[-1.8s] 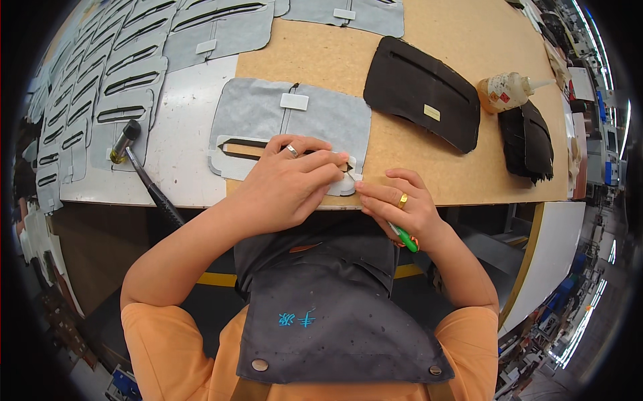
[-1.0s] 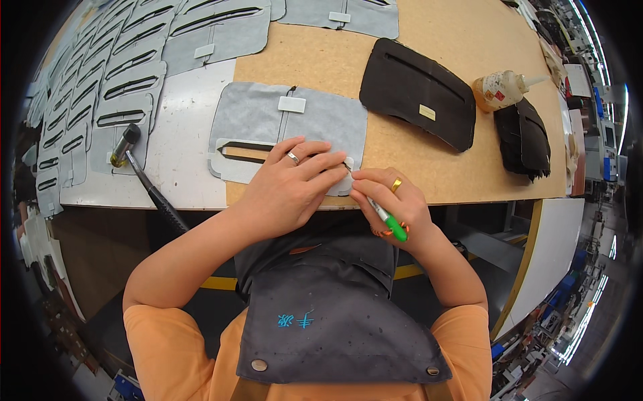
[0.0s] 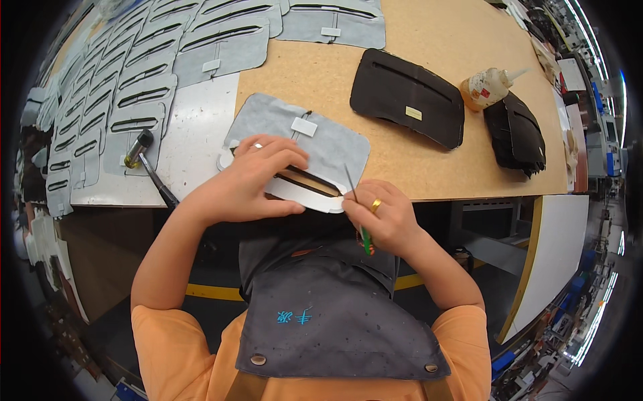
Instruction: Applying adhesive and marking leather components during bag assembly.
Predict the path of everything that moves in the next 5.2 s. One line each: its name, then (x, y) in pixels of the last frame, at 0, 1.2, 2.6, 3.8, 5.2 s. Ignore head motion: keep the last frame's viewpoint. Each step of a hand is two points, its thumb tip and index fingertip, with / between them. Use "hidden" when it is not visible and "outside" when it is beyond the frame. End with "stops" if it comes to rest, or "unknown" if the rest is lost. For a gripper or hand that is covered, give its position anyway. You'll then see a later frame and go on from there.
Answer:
green-handled awl with braided cord: (360, 216) (393, 149) (400, 135) (479, 153) (387, 144)
slotted black leather panel with grey backing: (296, 153) (295, 157) (285, 120) (405, 99) (405, 99)
slotted black leather panel with grey backing: (332, 21) (332, 21) (332, 21) (333, 28) (273, 178)
left hand: (287, 196)/(300, 162) (228, 128)/(233, 106) (202, 86)/(208, 71) (324, 47)/(334, 38) (308, 194)/(322, 177)
right hand: (348, 209)/(352, 199) (373, 129)/(372, 138) (373, 115)/(372, 123) (464, 131)/(468, 124) (355, 147)/(350, 148)

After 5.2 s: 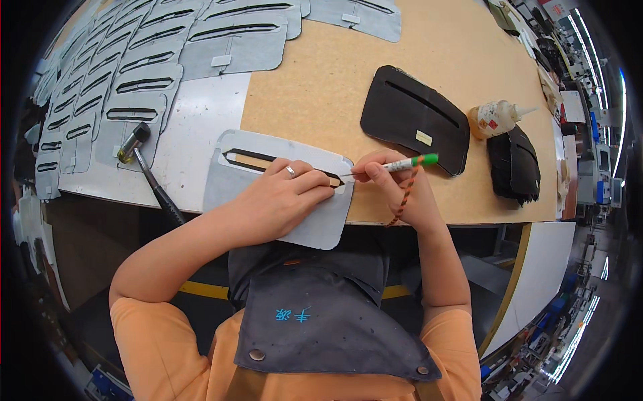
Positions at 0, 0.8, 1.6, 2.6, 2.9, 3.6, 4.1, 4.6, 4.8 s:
green-handled awl with braided cord: (398, 165) (389, 196) (389, 226) (389, 203) (397, 184) (420, 166) (413, 156) (461, 169) (493, 183)
slotted black leather panel with grey backing: (417, 118) (417, 118) (417, 118) (417, 118) (417, 118) (417, 118) (415, 117) (434, 97) (425, 107)
slotted black leather panel with grey backing: (279, 188) (278, 187) (281, 189) (279, 189) (279, 190) (285, 194) (243, 130) (221, 133) (221, 133)
left hand: (311, 206)/(327, 190) (312, 209)/(324, 199) (313, 203)/(329, 191) (312, 209)/(332, 191) (306, 207)/(331, 187) (284, 159)/(290, 142) (291, 115)/(307, 86) (415, 65)/(421, 60) (418, 42)/(419, 34)
right hand: (366, 165)/(359, 165) (352, 201)/(353, 195) (363, 216)/(364, 206) (359, 196)/(360, 191) (371, 177)/(365, 181) (411, 163)/(414, 149) (407, 154)/(412, 141) (452, 150)/(466, 140) (477, 155)/(479, 145)

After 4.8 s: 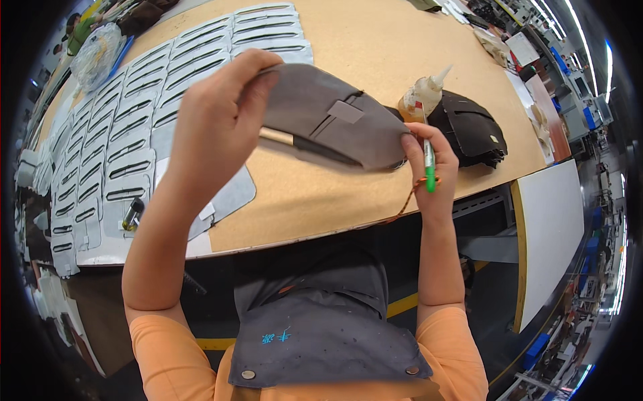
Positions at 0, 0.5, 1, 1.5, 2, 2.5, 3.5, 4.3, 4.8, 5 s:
green-handled awl with braided cord: (428, 156) (381, 204) (362, 187) (356, 237) (366, 245) (347, 228) (400, 216) (388, 175) (435, 136) (415, 153)
slotted black leather panel with grey backing: (332, 118) (275, 184) (277, 186) (277, 188) (278, 187) (277, 187) (297, 211) (301, 183) (352, 129) (352, 129)
slotted black leather panel with grey backing: (219, 192) (219, 192) (219, 192) (219, 192) (219, 192) (219, 192) (219, 192) (219, 192) (198, 191) (199, 192)
left hand: (271, 79)/(273, 71) (280, 207)/(288, 190) (296, 230)/(315, 218) (295, 233)/(313, 221) (296, 231)/(313, 218) (297, 231)/(316, 216) (240, 215)/(246, 193) (237, 162)/(241, 141) (233, 213)/(230, 193) (242, 229)/(239, 201)
right hand: (400, 139)/(399, 128) (350, 198)/(345, 185) (335, 183)/(337, 199) (323, 225)/(337, 226) (332, 242)/(341, 230) (334, 225)/(333, 213) (363, 210)/(368, 204) (369, 155)/(365, 163) (429, 116)/(429, 108) (404, 132)/(399, 115)

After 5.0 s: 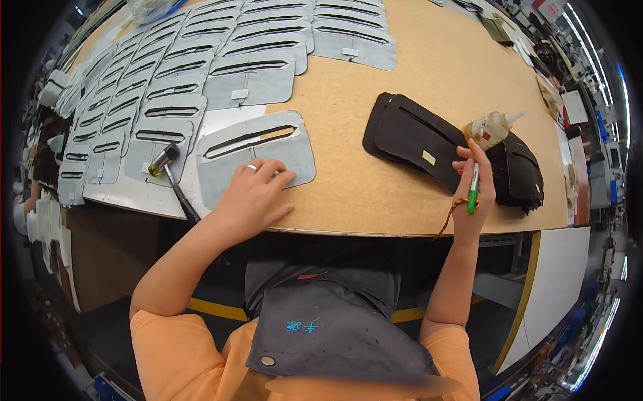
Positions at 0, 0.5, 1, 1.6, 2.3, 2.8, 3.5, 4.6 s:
green-handled awl with braided cord: (474, 182) (428, 195) (414, 197) (367, 163) (371, 227) (385, 212) (366, 220) (352, 218)
slotted black leather panel with grey backing: (255, 158) (284, 200) (274, 171) stops
left hand: (284, 208)/(289, 178) (265, 177)/(258, 159) (254, 195)/(270, 204) (308, 211)/(317, 199) (305, 211)/(319, 202) (306, 209)/(319, 201) (306, 212)/(323, 196) (300, 207)/(314, 179)
right hand: (470, 160)/(470, 143) (413, 177)/(410, 155) (389, 188)/(387, 176) (345, 166)/(342, 176) (346, 220)/(346, 212) (355, 211)/(354, 200) (342, 210)/(341, 202) (334, 230)/(335, 205)

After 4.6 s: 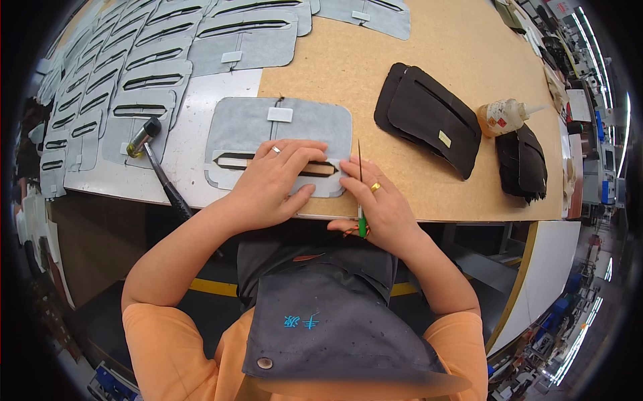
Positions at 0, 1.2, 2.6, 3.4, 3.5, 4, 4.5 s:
green-handled awl with braided cord: (361, 198) (430, 153) (455, 157) (420, 172) (418, 170) (403, 237) (410, 225)
slotted black leather panel with grey backing: (278, 147) (332, 142) (444, 118) (440, 123) stops
slotted black leather panel with grey backing: (242, 43) (242, 43) (292, 46) (311, 184) stops
left hand: (303, 184)/(320, 154) (254, 115)/(257, 94) (261, 88)/(277, 67) (337, 206)/(360, 191) (336, 206)/(360, 192) (341, 202)/(358, 193) (348, 197)/(361, 187)
right hand: (340, 211)/(343, 183) (413, 132)/(414, 137) (440, 144)/(446, 130) (400, 167)/(390, 175) (398, 165)/(389, 174) (382, 221)/(385, 215) (388, 216)/(391, 209)

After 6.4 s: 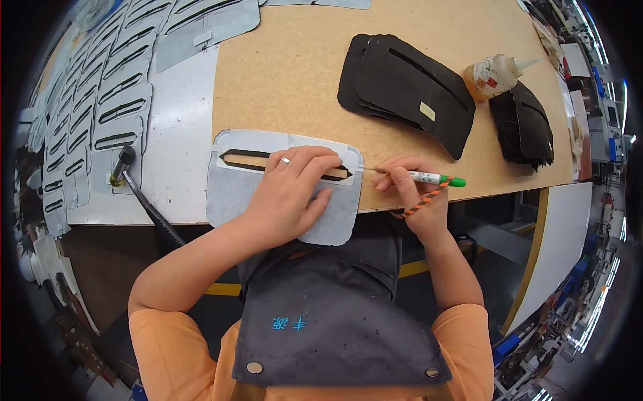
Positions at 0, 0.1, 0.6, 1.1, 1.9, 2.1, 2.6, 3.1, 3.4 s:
green-handled awl with braided cord: (422, 177) (408, 178) (394, 207) (418, 216) (416, 193) (391, 166) (365, 128) (374, 223) (390, 204)
slotted black leather panel with grey backing: (284, 186) (285, 187) (284, 187) (284, 187) (243, 149) (254, 152) stops
right hand: (389, 169)/(383, 170) (379, 174)/(375, 175) (359, 202)/(364, 199) (381, 212)/(385, 200) (390, 176)/(391, 151) (361, 163)/(352, 153) (340, 132)/(335, 145) (344, 211)/(345, 201) (355, 201)/(354, 194)

